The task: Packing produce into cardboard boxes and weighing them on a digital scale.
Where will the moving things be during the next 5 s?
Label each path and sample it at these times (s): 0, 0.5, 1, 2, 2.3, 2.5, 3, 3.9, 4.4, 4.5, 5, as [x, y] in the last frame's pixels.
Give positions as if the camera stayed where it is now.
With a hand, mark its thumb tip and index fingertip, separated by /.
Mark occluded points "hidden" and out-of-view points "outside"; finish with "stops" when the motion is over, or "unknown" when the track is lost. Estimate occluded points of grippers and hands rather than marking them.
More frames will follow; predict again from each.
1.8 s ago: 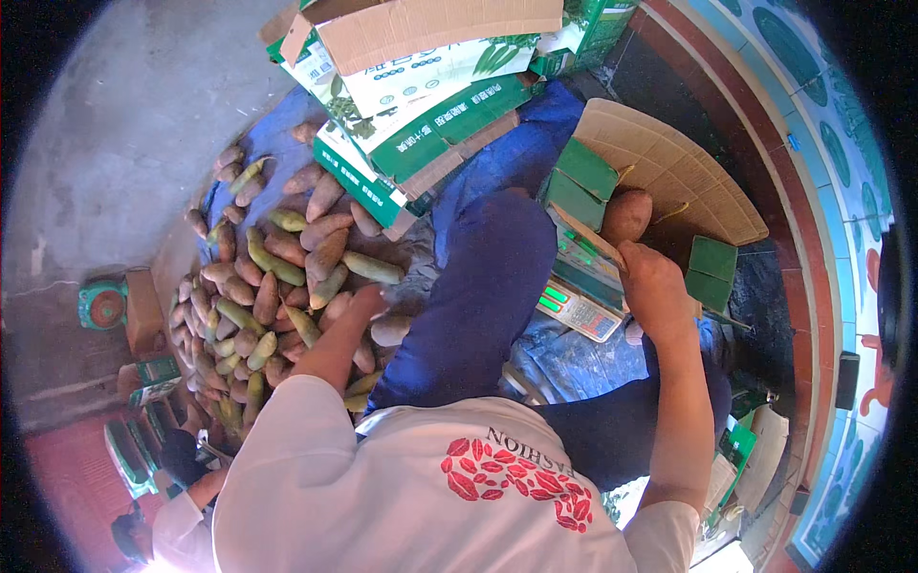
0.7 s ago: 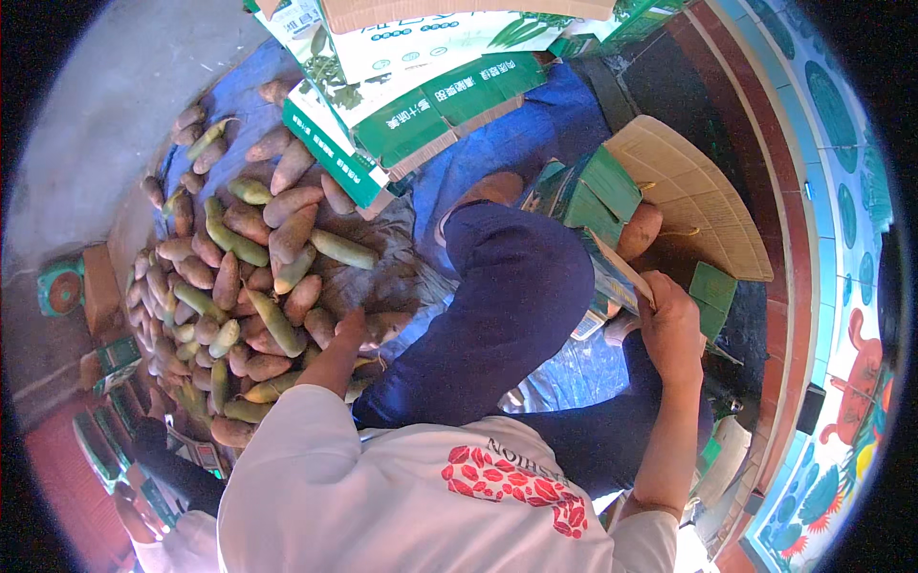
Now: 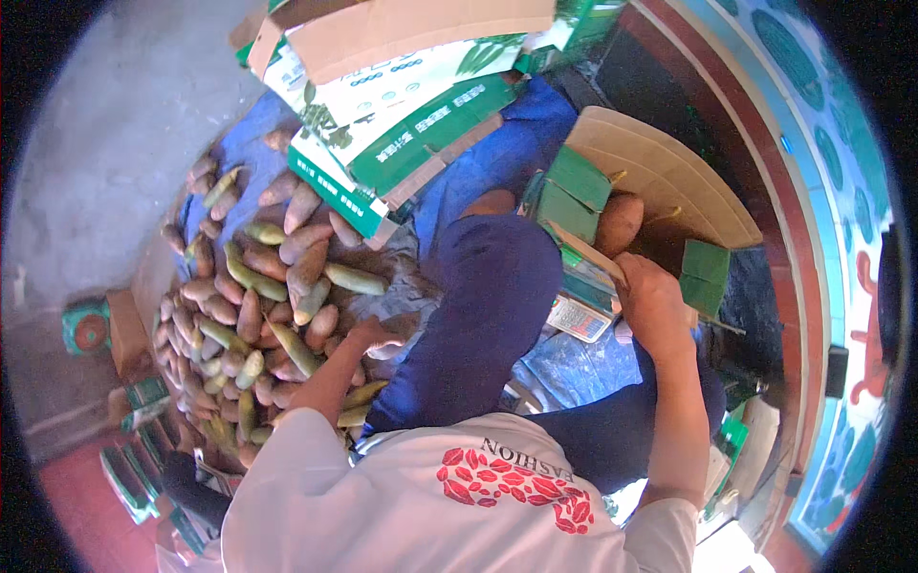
long brown sweet potato: [393, 334] [395, 201] [659, 224] hidden hidden hidden hidden hidden hidden hidden hidden
left hand: [400, 349]/[374, 326] [378, 216]/[356, 196] [601, 227]/[590, 156] [386, 205]/[385, 189] [348, 282]/[342, 274] [335, 315]/[334, 308] [344, 318]/[341, 314] [394, 272]/[392, 271] [489, 261]/[486, 258] [541, 209]/[535, 207] [365, 258]/[365, 250]
right hand: [626, 278]/[625, 269] [607, 283]/[611, 277] [596, 291]/[601, 282] [594, 289]/[603, 279] [585, 291]/[604, 277] [582, 281]/[598, 269] [594, 288]/[609, 274] [586, 297]/[603, 276] [584, 298]/[606, 287] [564, 287]/[588, 274] [564, 288]/[586, 274]

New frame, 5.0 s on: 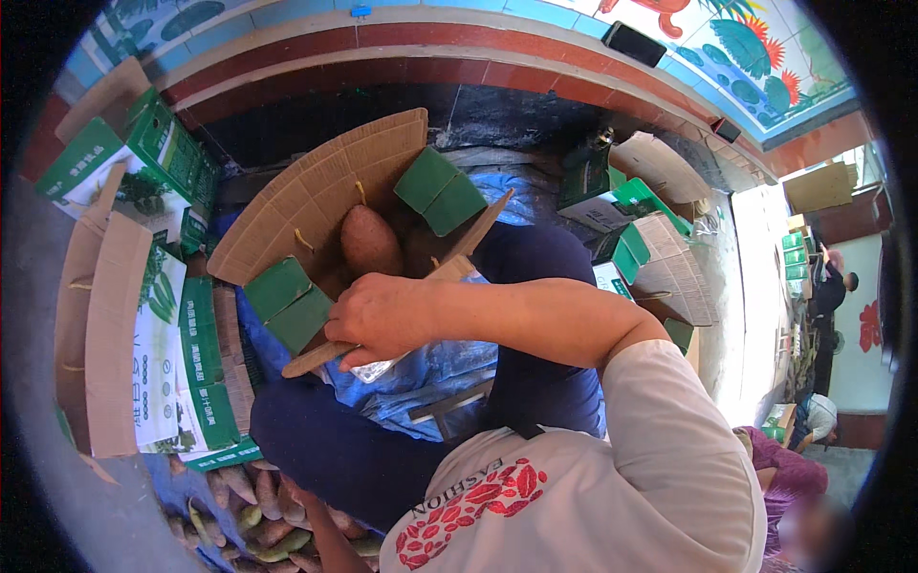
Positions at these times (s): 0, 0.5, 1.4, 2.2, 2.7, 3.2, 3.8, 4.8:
greenish-brown oblong vegetable: hidden [273, 492] [316, 275] [372, 303] [372, 303] hidden hidden hidden
left hand: [301, 461]/[295, 455] [281, 479]/[270, 478] [296, 300]/[255, 264] [221, 367]/[204, 352] [299, 467]/[294, 466] [356, 496]/[341, 491] [398, 507]/[380, 500] [442, 501]/[426, 489]
right hand: [355, 369]/[355, 337] [353, 357]/[358, 325] [352, 228]/[364, 216] [354, 234]/[369, 223] [359, 248]/[370, 236] [351, 300]/[361, 278] [353, 316]/[353, 301] [446, 141]/[447, 147]

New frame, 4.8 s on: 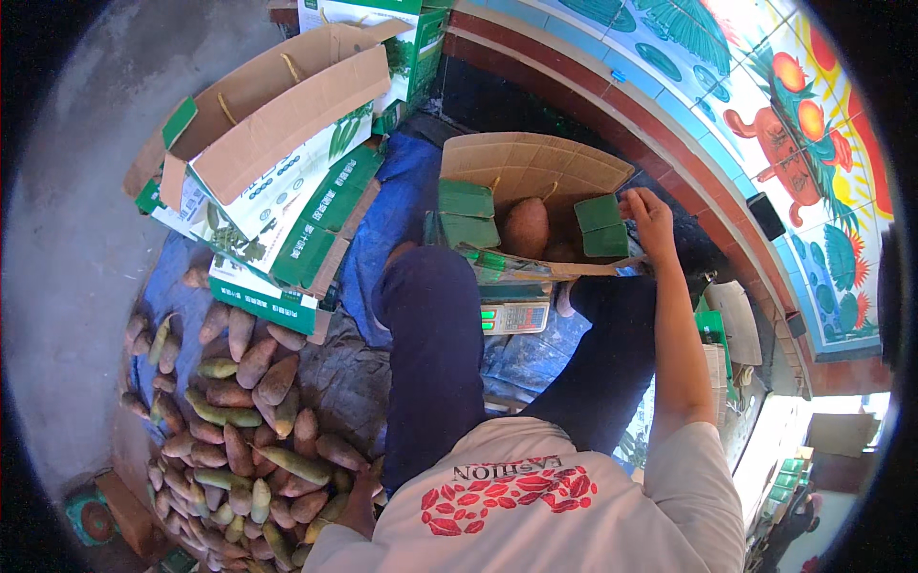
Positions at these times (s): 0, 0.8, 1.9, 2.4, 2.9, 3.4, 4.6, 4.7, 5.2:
yellow-green oblong vegetable: hidden hidden [332, 368] [322, 381] [310, 361] [293, 331] [513, 236] stops
left hand: [387, 483]/[381, 464] [379, 469]/[367, 454] [348, 392]/[331, 378] [341, 388]/[329, 390] [334, 401]/[338, 397] [266, 347]/[280, 354] [538, 196]/[528, 190] [522, 202]/[521, 190] [293, 298]/[297, 291]
right hand: [630, 194]/[625, 198] [629, 203]/[626, 207] [629, 216]/[629, 217] [631, 219]/[631, 220] [631, 219]/[630, 219] [632, 222]/[632, 223] [624, 228]/[624, 226] stops

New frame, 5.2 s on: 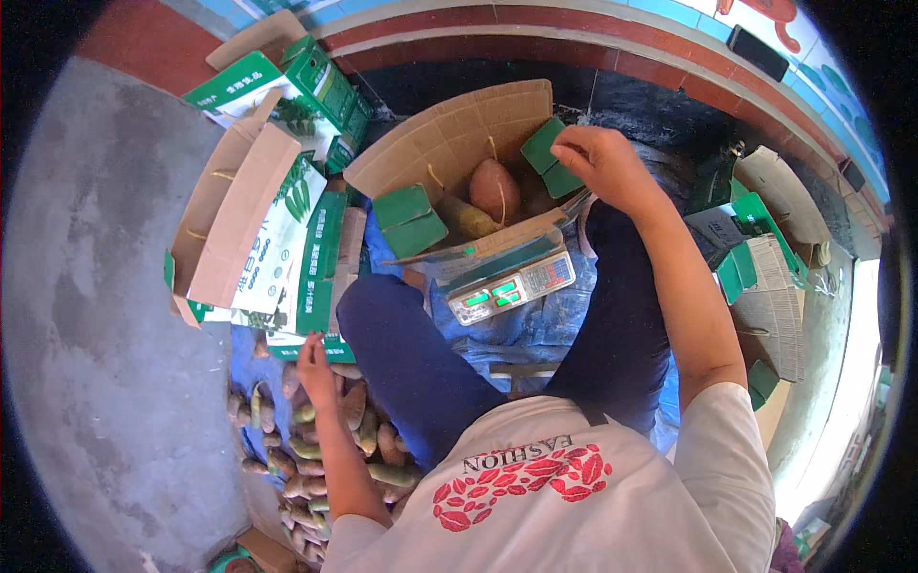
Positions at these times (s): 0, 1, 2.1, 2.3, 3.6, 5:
green and white cardboard box: [468, 183] [468, 183] [468, 183] [468, 183] [468, 183] [593, 214]
green and white cardboard box: [757, 318] [757, 318] [741, 337] [737, 328] [645, 146] [657, 143]
left hand: [318, 344]/[322, 337] [398, 431]/[393, 422] [289, 277]/[277, 255] [294, 268]/[280, 247] [359, 271]/[340, 249] [489, 249]/[476, 245]
right hand: [560, 153]/[565, 150] [567, 127]/[570, 124] [775, 287]/[782, 281] [768, 277]/[773, 275] [595, 93]/[600, 85] [632, 158]/[642, 157]

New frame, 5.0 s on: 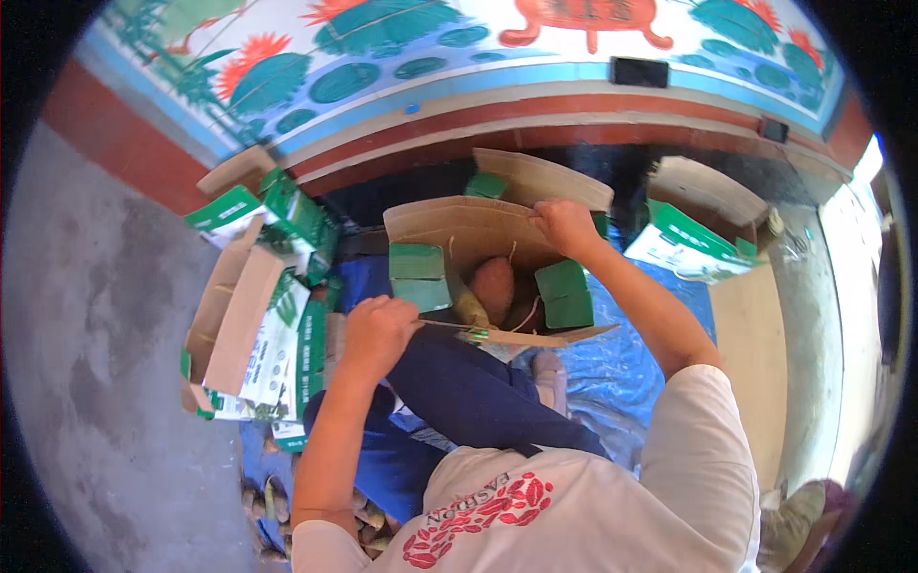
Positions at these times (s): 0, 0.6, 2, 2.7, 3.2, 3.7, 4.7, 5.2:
green and white cardboard box: [488, 279] [682, 331] [698, 313] [698, 313] [698, 313] hidden hidden hidden
green and white cardboard box: [542, 189] [542, 189] [542, 189] [542, 189] [542, 189] [525, 208] [462, 210] [381, 289]
left hand: [422, 325]/[410, 324] [607, 379]/[602, 376] [336, 304]/[343, 296] [345, 304]/[352, 301] [342, 311]/[347, 306] [336, 324]/[338, 319] [327, 336]/[328, 331] [327, 336]/[327, 332]
right hand: [536, 222]/[545, 218] [730, 297]/[735, 300] [609, 336]/[610, 334] [616, 344]/[616, 343] [650, 330]/[655, 333] [557, 260]/[557, 246] [542, 232]/[546, 222] [465, 276]/[461, 277]

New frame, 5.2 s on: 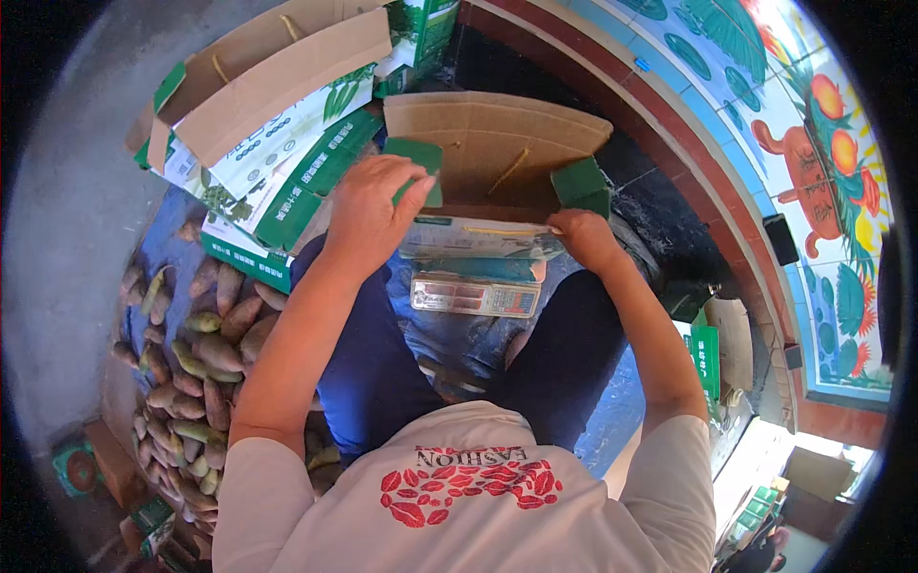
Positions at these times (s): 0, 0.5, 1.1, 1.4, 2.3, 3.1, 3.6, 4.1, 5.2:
green and white cardboard box: [496, 175] [508, 191] [506, 188] [511, 198] stops
brown sweet potato: hidden hidden hidden hidden [330, 372] [330, 372] [330, 372] [330, 372] [302, 323]
left hand: [429, 183]/[424, 175] [461, 180]/[442, 181] [493, 184]/[474, 183] [490, 169]/[479, 169] [366, 409]/[352, 377] [365, 413]/[365, 382] [351, 403]/[335, 370] [354, 382]/[327, 359] [300, 332]/[271, 311]
right hand: [562, 231]/[555, 227] [544, 255]/[539, 237] [531, 246]/[529, 238] [539, 251]/[541, 245] [529, 254]/[525, 242] [532, 257]/[533, 245] [530, 255]/[528, 240] [525, 256]/[522, 242] [532, 253]/[535, 253]

